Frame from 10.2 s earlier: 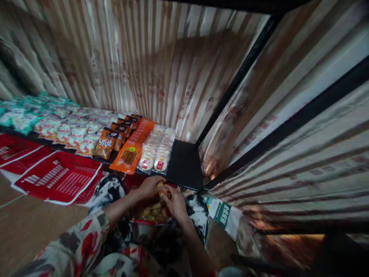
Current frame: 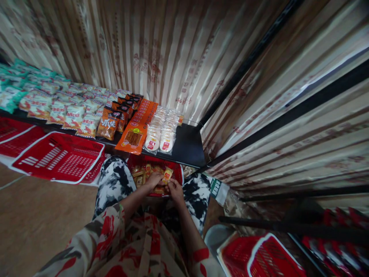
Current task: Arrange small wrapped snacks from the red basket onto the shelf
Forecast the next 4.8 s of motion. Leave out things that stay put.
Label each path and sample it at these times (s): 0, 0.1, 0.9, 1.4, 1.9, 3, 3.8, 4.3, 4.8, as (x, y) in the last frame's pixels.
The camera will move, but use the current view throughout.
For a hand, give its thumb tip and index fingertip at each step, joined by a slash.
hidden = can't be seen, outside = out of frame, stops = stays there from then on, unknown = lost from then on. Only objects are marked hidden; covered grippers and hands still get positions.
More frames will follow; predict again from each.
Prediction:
small yellow wrapped snack: (167, 176) (168, 176) (176, 173) (180, 169) (183, 170) (184, 164) (186, 149) (189, 144) (191, 138)
right hand: (168, 181)/(168, 181) (168, 181)/(168, 181) (178, 177)/(175, 179) (184, 172)/(179, 174) (189, 169)/(184, 172) (186, 159)/(183, 155) (189, 153)/(187, 151) (192, 148)/(189, 146) (191, 143)/(190, 139)

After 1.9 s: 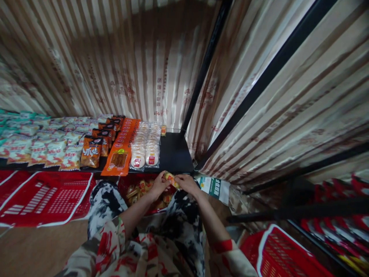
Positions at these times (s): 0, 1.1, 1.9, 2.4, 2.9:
small yellow wrapped snack: (171, 180) (171, 173) (171, 159) (174, 152) (175, 146)
left hand: (171, 181)/(165, 172) (170, 176)/(170, 174) (169, 162)/(171, 162) unknown
right hand: (176, 178)/(172, 183) (171, 169)/(169, 165) (174, 162)/(172, 160) (177, 156)/(175, 155) (176, 151)/(175, 147)

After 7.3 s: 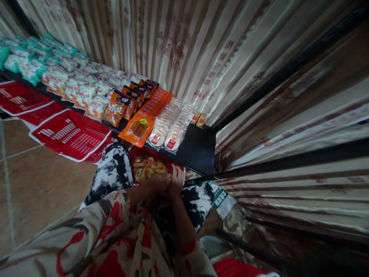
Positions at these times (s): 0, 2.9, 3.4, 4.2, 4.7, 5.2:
small yellow wrapped snack: hidden hidden (160, 179) (163, 179) (166, 182) (168, 180)
left hand: (170, 183)/(173, 183) (154, 179)/(156, 180) (154, 175)/(157, 175) (157, 171)/(161, 169) (163, 168)/(166, 168) (169, 168)/(171, 169)
right hand: (173, 174)/(172, 167) (164, 185)/(161, 181) (164, 183)/(162, 178) (164, 184)/(164, 179) (170, 184)/(169, 180) unknown

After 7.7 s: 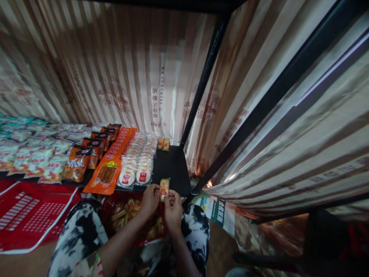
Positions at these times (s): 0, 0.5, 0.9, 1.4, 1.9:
small yellow wrapped snack: (164, 189) (167, 182) (167, 176) (168, 169) (169, 163)
left hand: (158, 191)/(161, 189) (162, 185)/(164, 184) (164, 180)/(166, 179) (166, 175)/(167, 171) (167, 167)/(167, 165)
right hand: (168, 194)/(168, 192) (170, 187)/(170, 184) (172, 181)/(172, 176) (172, 175)/(172, 170) (171, 168)/(171, 165)

